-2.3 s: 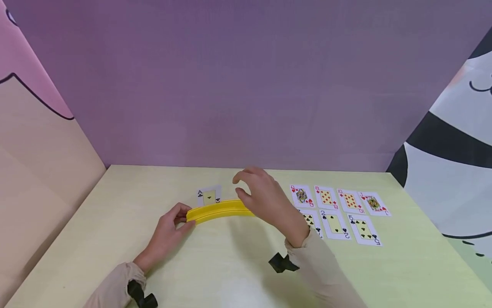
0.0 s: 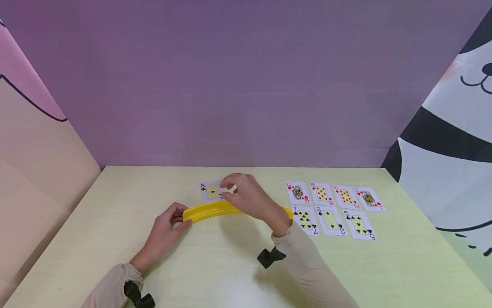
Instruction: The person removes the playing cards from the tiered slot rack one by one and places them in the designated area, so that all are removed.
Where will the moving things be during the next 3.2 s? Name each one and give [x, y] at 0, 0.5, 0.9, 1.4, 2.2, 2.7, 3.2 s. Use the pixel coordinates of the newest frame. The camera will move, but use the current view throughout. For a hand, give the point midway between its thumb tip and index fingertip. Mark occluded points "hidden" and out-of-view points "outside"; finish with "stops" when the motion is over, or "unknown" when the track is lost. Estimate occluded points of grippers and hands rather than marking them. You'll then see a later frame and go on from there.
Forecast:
ace of clubs playing card: [213, 192] [216, 188] [218, 186] [225, 187] [234, 177] [244, 180] hidden
right hand: [231, 190] [234, 188] [235, 186] [238, 179] [251, 170] [262, 174] unknown

